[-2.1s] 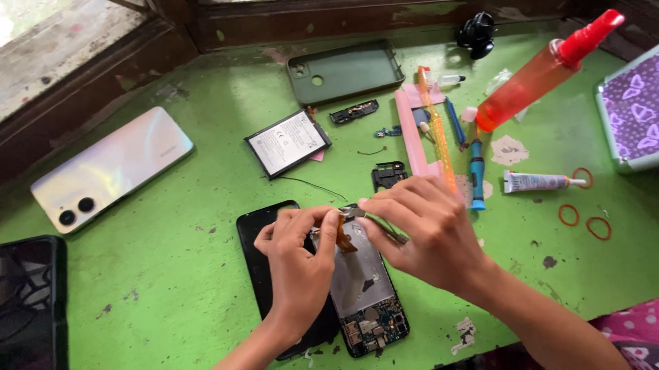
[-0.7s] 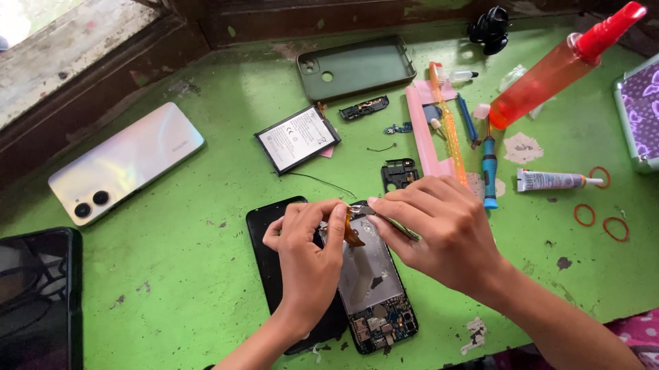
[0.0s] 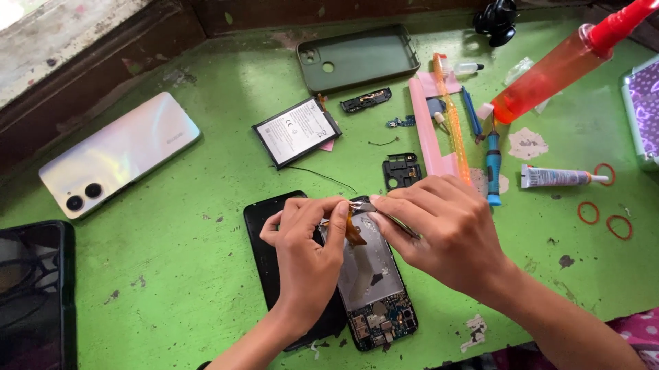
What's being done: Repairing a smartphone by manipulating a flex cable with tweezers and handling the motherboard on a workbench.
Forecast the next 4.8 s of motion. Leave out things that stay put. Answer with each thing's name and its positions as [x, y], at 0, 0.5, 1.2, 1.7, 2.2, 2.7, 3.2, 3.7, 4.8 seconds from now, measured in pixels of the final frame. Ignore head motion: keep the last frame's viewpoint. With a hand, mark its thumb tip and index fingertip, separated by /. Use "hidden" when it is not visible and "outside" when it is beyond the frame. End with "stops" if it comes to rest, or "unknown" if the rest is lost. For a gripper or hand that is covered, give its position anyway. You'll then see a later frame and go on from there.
metal nippers: [387, 216] [370, 207] [370, 207] [371, 208] [390, 216] [387, 216] [391, 217] [390, 219] [372, 212]

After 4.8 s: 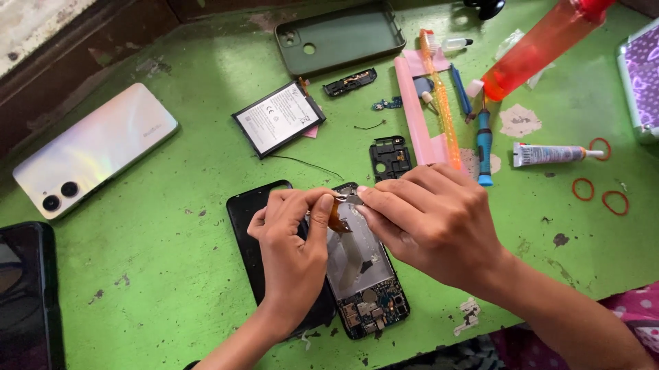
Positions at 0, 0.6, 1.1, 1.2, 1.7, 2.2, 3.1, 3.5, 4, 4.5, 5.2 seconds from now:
metal nippers: [354, 198] [373, 196] [375, 202] [375, 202] [374, 207] [358, 198] [377, 198] [372, 207] [371, 209] [361, 203] [352, 200]

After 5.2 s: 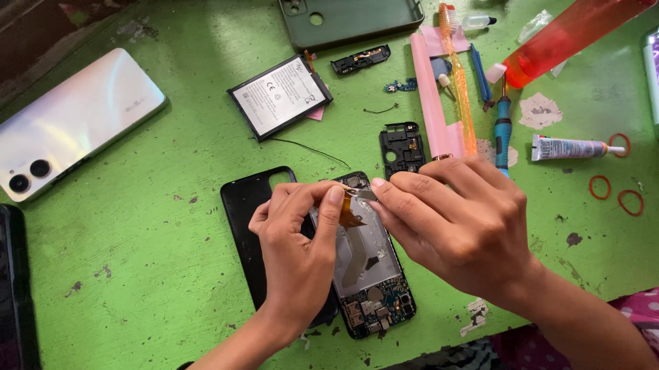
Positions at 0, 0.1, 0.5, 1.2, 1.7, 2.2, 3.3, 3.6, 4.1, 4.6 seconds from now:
metal nippers: [369, 195] [369, 195] [478, 93] [479, 78] [466, 75] [494, 92] stops
opened phone with exposed motherboard: [369, 258] [369, 258] [369, 258] [369, 258] [369, 258] [369, 258] [359, 154] [319, 112] [402, 168] [343, 198]
orange and black flex cable: [349, 214] [349, 214] [339, 203] [352, 211] [349, 214] [357, 213] [375, 153] [324, 122] [435, 196] [375, 217]
left hand: [337, 194]/[347, 201] [339, 194]/[347, 200] [321, 180]/[334, 180] [342, 194]/[348, 200] [335, 183]/[343, 183] [354, 198]/[359, 200] [300, 168]/[290, 158] [285, 181]/[272, 175] [318, 204]/[321, 154] [301, 172]/[352, 159]
right hand: [373, 195]/[378, 187] [373, 196]/[378, 188] [469, 101]/[471, 78] [477, 89]/[479, 74] [471, 98]/[472, 79] [360, 237]/[341, 212] [387, 161]/[387, 152] [398, 164]/[442, 106] [429, 130]/[409, 86] [523, 252]/[404, 156]

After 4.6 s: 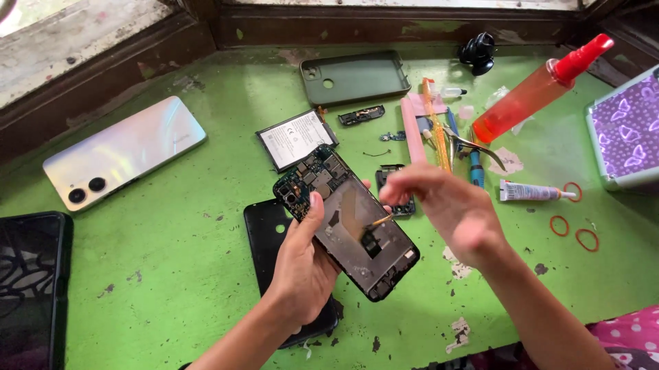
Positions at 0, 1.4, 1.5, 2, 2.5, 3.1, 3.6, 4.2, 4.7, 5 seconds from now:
opened phone with exposed motherboard: [346, 222] [361, 241] [359, 243] [348, 242] [355, 256] [353, 256] [353, 258] [356, 271] [359, 278] [349, 274]
orange and black flex cable: [373, 234] [377, 238] [376, 240] [375, 237] [389, 246] [390, 248] [387, 251] [365, 277] [366, 281] [351, 267]
left hand: [317, 196]/[355, 190] [371, 234]/[380, 206] [370, 233]/[378, 206] [364, 235]/[362, 208] [376, 257]/[371, 224] [385, 258]/[375, 227] [386, 263]/[376, 230] [363, 242]/[360, 250] [366, 240]/[369, 241] [348, 222]/[349, 226]
right hand: [470, 241]/[395, 183] [382, 219]/[385, 210] [379, 220]/[384, 212] [394, 235]/[382, 237] [411, 250]/[401, 248] [399, 246]/[401, 246] [400, 247]/[392, 244] [375, 238]/[368, 236] [374, 238]/[384, 243] [356, 223]/[360, 235]

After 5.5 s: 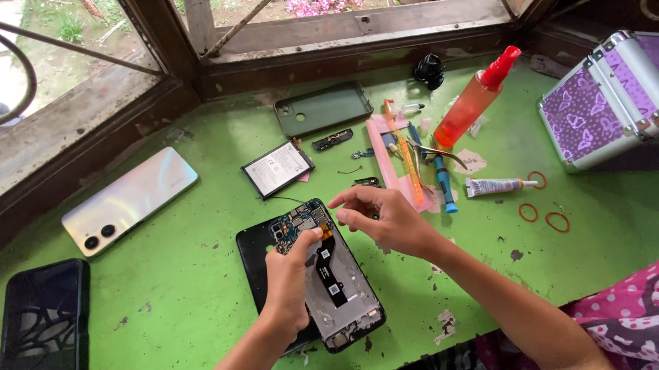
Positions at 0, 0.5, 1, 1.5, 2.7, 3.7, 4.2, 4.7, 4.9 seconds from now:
opened phone with exposed motherboard: [328, 275] [330, 275] [330, 279] [337, 280] [349, 260] [341, 263] stops
orange and black flex cable: [326, 269] [328, 269] [334, 274] [340, 277] [344, 254] stops
left hand: [318, 230]/[283, 247] [318, 229]/[295, 245] [329, 232]/[309, 244] [336, 234]/[335, 246] [331, 238]/[337, 220] [330, 240]/[336, 226] [313, 253]/[333, 224] [319, 243]/[332, 220] [310, 245]/[331, 216]
right hand: [340, 216]/[330, 209] [337, 222]/[326, 206] [334, 233]/[333, 240] [337, 235]/[354, 237] [343, 222]/[350, 228] [353, 224]/[342, 221] [356, 224]/[345, 227] [355, 218]/[348, 228] [355, 216]/[344, 221]

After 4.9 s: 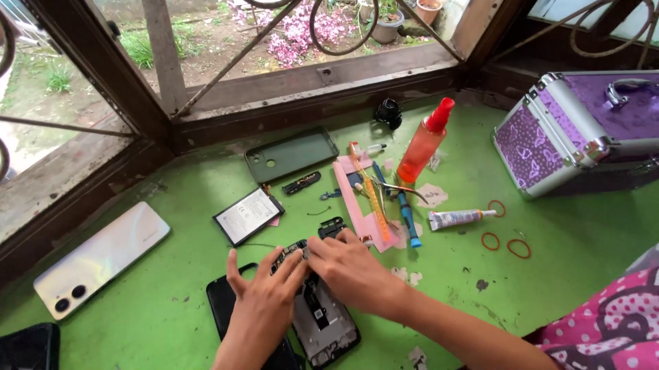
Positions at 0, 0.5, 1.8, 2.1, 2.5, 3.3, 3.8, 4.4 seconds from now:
left hand: [284, 291]/[304, 261] [285, 290]/[306, 268] [278, 288]/[302, 268] [282, 295]/[304, 269] [282, 295]/[301, 266] [274, 289]/[292, 265] [220, 251]/[226, 239] [208, 248]/[214, 240]
right hand: [326, 260]/[315, 265] [325, 272]/[313, 265] [321, 266]/[315, 270] [323, 268]/[310, 269] [322, 264]/[307, 263] [314, 261]/[309, 262] [356, 224]/[350, 215] [350, 233]/[346, 222]

